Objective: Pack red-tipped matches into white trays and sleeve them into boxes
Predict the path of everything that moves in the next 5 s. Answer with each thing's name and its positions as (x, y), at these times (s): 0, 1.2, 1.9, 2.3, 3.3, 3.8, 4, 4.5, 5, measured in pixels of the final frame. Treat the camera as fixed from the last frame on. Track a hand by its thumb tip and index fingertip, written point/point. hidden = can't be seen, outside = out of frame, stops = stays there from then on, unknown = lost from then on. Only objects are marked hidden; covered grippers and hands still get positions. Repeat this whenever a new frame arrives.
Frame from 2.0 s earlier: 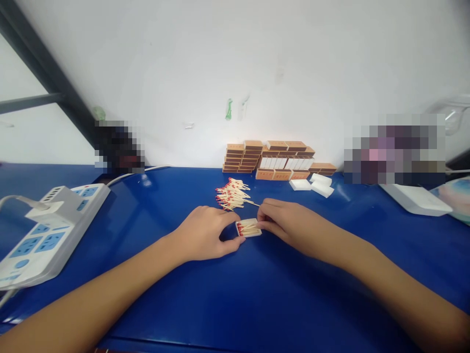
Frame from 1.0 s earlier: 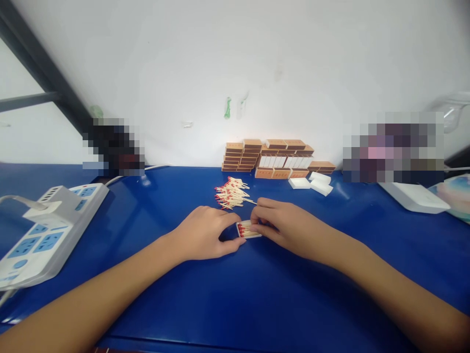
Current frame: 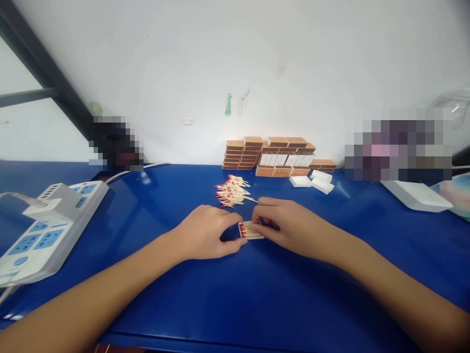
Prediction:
white matchbox tray: (250, 230) (257, 232) (247, 213) (253, 221) (250, 216) (244, 196) (243, 193) (244, 194) (241, 196)
brown matchbox sleeve: (324, 163) (324, 163) (324, 163) (324, 163) (345, 145) (267, 184) (268, 185) (269, 191) (262, 191)
left hand: (243, 241)/(238, 231) (246, 237)/(244, 225) (242, 224)/(239, 212) (245, 230)/(242, 218) (242, 226)/(240, 214) (235, 207)/(236, 189) (235, 205)/(235, 186) (235, 206)/(236, 186) (240, 209)/(236, 188)
right hand: (252, 225)/(262, 232) (268, 197)/(255, 189) (248, 205)/(250, 209) (266, 187)/(266, 190) (352, 142)/(350, 148) (272, 176)/(282, 191) (272, 179)/(284, 193) (274, 186)/(288, 201) (269, 186)/(274, 199)

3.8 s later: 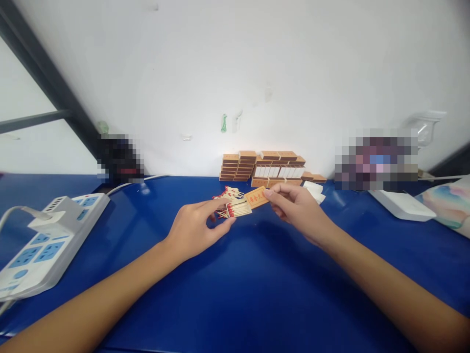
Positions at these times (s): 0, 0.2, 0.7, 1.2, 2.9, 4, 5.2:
brown matchbox sleeve: (257, 197) (259, 198) (260, 203) (254, 203) (233, 156) (231, 152) (231, 152)
white matchbox tray: (317, 196) (317, 196) (317, 196) (317, 196) (317, 196) (315, 193) (245, 254)
left hand: (230, 218)/(231, 201) (231, 216)/(230, 198) (231, 217)/(231, 198) (234, 220)/(232, 200) (227, 165)/(229, 154) (236, 169)/(236, 163) (251, 276)/(248, 248)
right hand: (263, 189)/(274, 203) (263, 191)/(276, 204) (265, 199)/(279, 212) (260, 198)/(266, 210) (360, 196)/(357, 174) (316, 189)/(320, 189) (255, 211)/(259, 219)

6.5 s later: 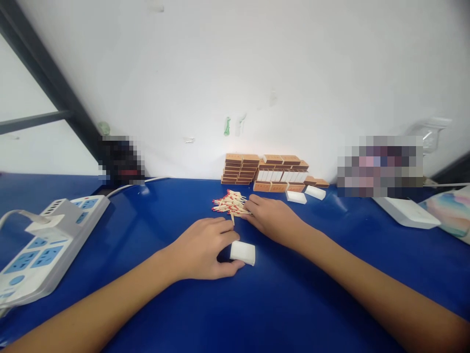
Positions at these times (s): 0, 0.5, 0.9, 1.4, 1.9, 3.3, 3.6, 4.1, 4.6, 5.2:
white matchbox tray: (243, 253) (242, 253) (240, 249) (246, 243) (245, 243) (243, 244) (242, 243) (243, 244) (243, 243) (244, 237)
small bunch of red-tipped matches: hidden hidden (247, 208) (265, 217) (251, 234) (245, 245) (244, 243) (245, 244) (245, 244) (246, 240)
left hand: (241, 263)/(234, 250) (241, 263)/(235, 249) (240, 262)/(237, 245) (248, 255)/(245, 240) (249, 254)/(245, 238) (246, 255)/(244, 239) (246, 255)/(244, 239) (239, 252)/(243, 242) (241, 251)/(242, 242) (243, 250)/(239, 236)
right hand: (244, 215)/(248, 213) (237, 212)/(243, 214) (246, 208)/(251, 211) (262, 221)/(262, 224) (250, 238)/(251, 242) (255, 244)/(254, 249) (254, 244)/(252, 248) (254, 243)/(257, 247) (255, 246)/(254, 252) (281, 220)/(286, 224)

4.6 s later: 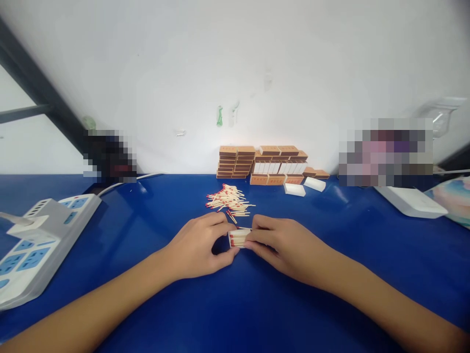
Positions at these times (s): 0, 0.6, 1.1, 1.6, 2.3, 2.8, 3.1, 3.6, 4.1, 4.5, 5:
white matchbox tray: (239, 238) (240, 233) (244, 245) (245, 248) (257, 273) (246, 253) (244, 247) (237, 232) (241, 236) stops
small bunch of red-tipped matches: (239, 240) (241, 236) (244, 249) (246, 251) (256, 277) (246, 256) (244, 250) (238, 235) hidden hidden hidden
few red-tipped matches: hidden hidden hidden hidden (241, 214) (246, 219) (249, 219) (254, 219) (241, 233) (239, 237) (240, 237)
left hand: (236, 248)/(237, 238) (237, 247)/(234, 232) (238, 257)/(237, 243) (239, 259)/(238, 243) (248, 285)/(247, 263) (239, 266)/(239, 250) (238, 259)/(240, 243) (233, 243)/(232, 231) (238, 249)/(234, 235) stops
right hand: (250, 242)/(250, 249) (278, 214)/(284, 218) (261, 232)/(266, 237) (254, 225)/(257, 229) (254, 213)/(255, 212) (249, 216)/(255, 221) (254, 219)/(260, 222) (262, 215)/(264, 221) (247, 231)/(249, 235) (247, 236)/(249, 239) (251, 236)/(250, 240)

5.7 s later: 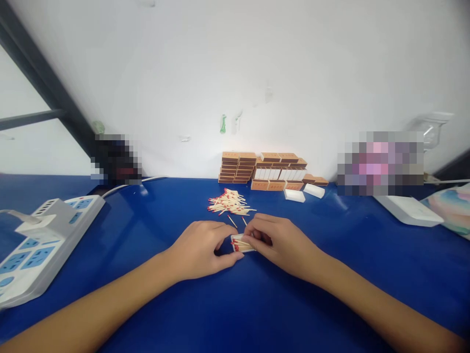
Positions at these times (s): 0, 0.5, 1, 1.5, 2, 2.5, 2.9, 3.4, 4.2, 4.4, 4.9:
white matchbox tray: (242, 243) (243, 244) (244, 246) (247, 249) (249, 249) (246, 246) (244, 246) (247, 247) (250, 250) (245, 243) (247, 244)
red-tipped match: (245, 221) (245, 221) (245, 221) (245, 221) (245, 221) (249, 222) (242, 243) hidden hidden hidden hidden
red-tipped match: (232, 221) (232, 221) (232, 221) (232, 221) (232, 221) (232, 221) (232, 221) (232, 221) (238, 218) (244, 239) hidden
left hand: (240, 255)/(239, 241) (240, 254)/(238, 242) (243, 258)/(241, 244) (244, 261)/(243, 247) (242, 264)/(243, 247) (242, 259)/(239, 241) (241, 257)/(239, 247) (242, 260)/(239, 247) (243, 262)/(241, 248) (241, 254)/(237, 242) (241, 255)/(239, 241)
right hand: (248, 237)/(250, 243) (247, 240)/(248, 246) (251, 245)/(253, 253) (246, 252)/(256, 255) (254, 229)/(255, 234) (253, 222)/(257, 228) (243, 247)/(246, 250) (244, 234)/(247, 240) (246, 219)/(249, 224) (252, 232)/(254, 241) (253, 229)/(256, 235)

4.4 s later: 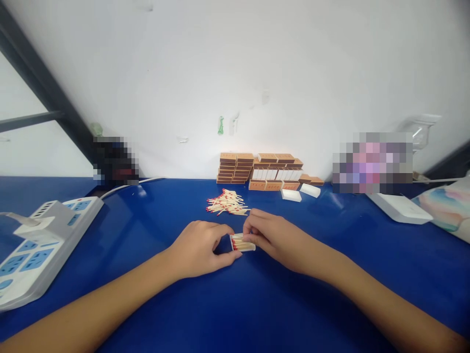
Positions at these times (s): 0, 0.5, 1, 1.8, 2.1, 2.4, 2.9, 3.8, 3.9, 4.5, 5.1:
few red-tipped matches: hidden hidden (236, 211) (246, 216) (246, 216) (245, 216) (246, 218) (248, 218) (248, 218) (250, 216) (241, 236)
right hand: (249, 232)/(251, 240) (250, 228)/(253, 234) (241, 214)/(239, 213) (252, 217)/(255, 213) (253, 218)/(258, 216) (251, 217)/(256, 221) (252, 217)/(254, 219) (253, 218)/(258, 221) (254, 218)/(258, 221) (259, 215)/(261, 220) (249, 236)/(250, 238)

